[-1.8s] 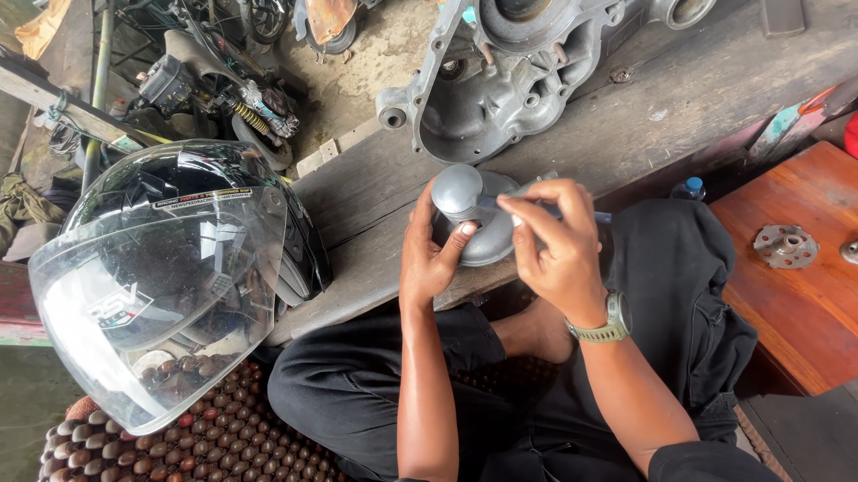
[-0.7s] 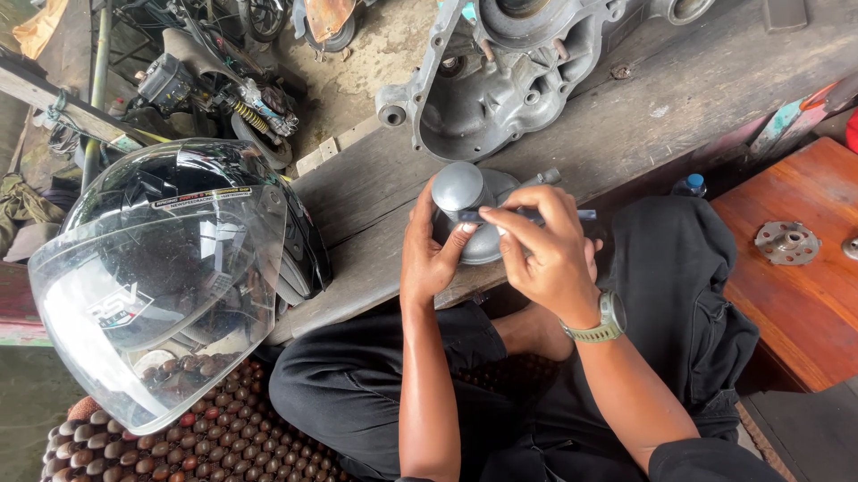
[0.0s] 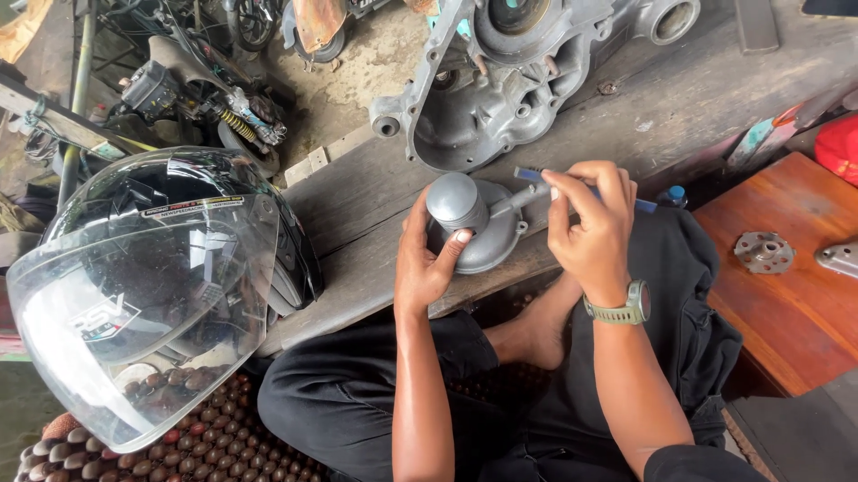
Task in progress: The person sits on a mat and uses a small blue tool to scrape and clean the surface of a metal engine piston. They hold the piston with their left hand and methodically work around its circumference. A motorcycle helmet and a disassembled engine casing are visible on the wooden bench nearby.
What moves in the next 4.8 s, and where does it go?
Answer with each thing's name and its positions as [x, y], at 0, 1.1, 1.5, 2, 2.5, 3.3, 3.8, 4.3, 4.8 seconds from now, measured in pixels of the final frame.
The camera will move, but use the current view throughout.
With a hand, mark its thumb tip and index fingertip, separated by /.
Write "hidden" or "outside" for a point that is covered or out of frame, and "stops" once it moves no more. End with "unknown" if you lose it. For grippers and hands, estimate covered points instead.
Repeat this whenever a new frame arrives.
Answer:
small blue scraper blade: [585, 189] [583, 148] [585, 148] [585, 148] [585, 149] [561, 138] [517, 196] [523, 219] [522, 226]
right hand: [563, 184]/[544, 175] [570, 157]/[549, 159] [565, 158]/[550, 157] [569, 157]/[552, 157] [570, 159]/[551, 158] [562, 139]/[528, 141] [513, 197]/[497, 183] [511, 208]/[492, 198] [507, 213]/[485, 203]

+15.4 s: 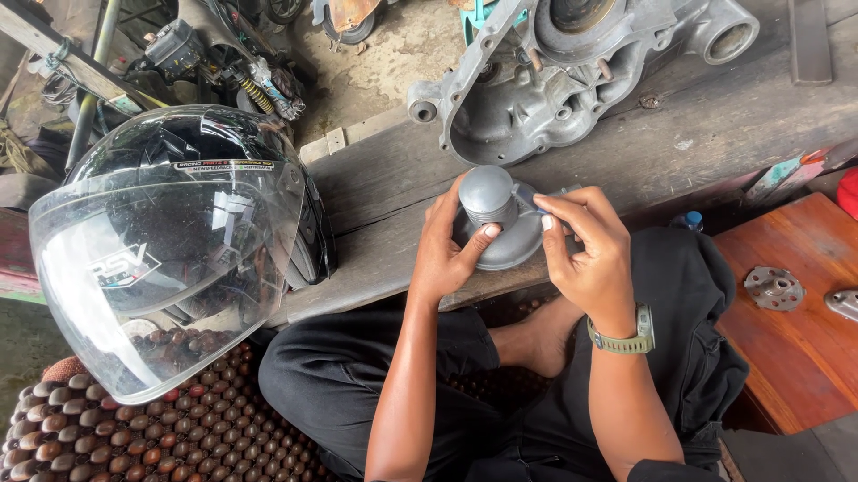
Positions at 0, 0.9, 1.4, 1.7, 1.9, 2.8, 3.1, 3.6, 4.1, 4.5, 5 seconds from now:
right hand: [551, 213]/[531, 197] [539, 221]/[517, 209] [544, 218]/[523, 205] [541, 222]/[520, 208] [546, 218]/[525, 204] [538, 220]/[515, 209] [532, 225]/[509, 214] stops

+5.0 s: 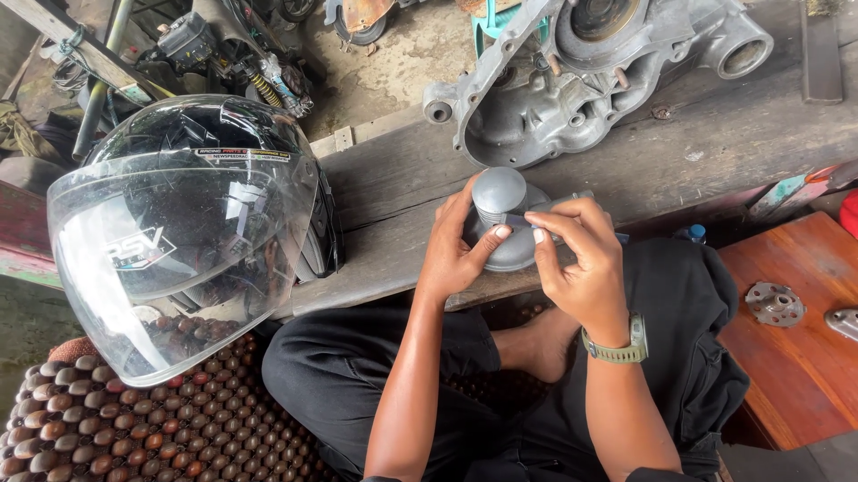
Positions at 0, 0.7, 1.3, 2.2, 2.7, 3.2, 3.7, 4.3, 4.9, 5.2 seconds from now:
right hand: [541, 226]/[524, 217] [551, 220]/[534, 210] [558, 217]/[540, 204] [550, 219]/[533, 208] [552, 220]/[536, 209] [554, 217]/[538, 206] [554, 217]/[538, 205] [556, 217]/[540, 204] [551, 220]/[533, 207] [543, 224]/[526, 214]

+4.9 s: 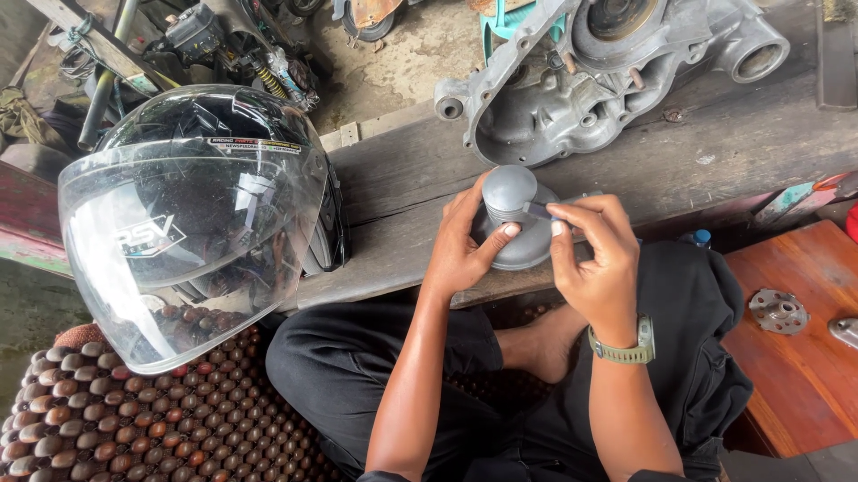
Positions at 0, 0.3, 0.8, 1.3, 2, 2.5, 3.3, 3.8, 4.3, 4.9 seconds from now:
right hand: [562, 219]/[544, 205] [553, 223]/[537, 212] [548, 223]/[531, 214] [543, 227]/[528, 217] [563, 217]/[547, 206] [567, 216]/[551, 204] [537, 229]/[522, 220] stops

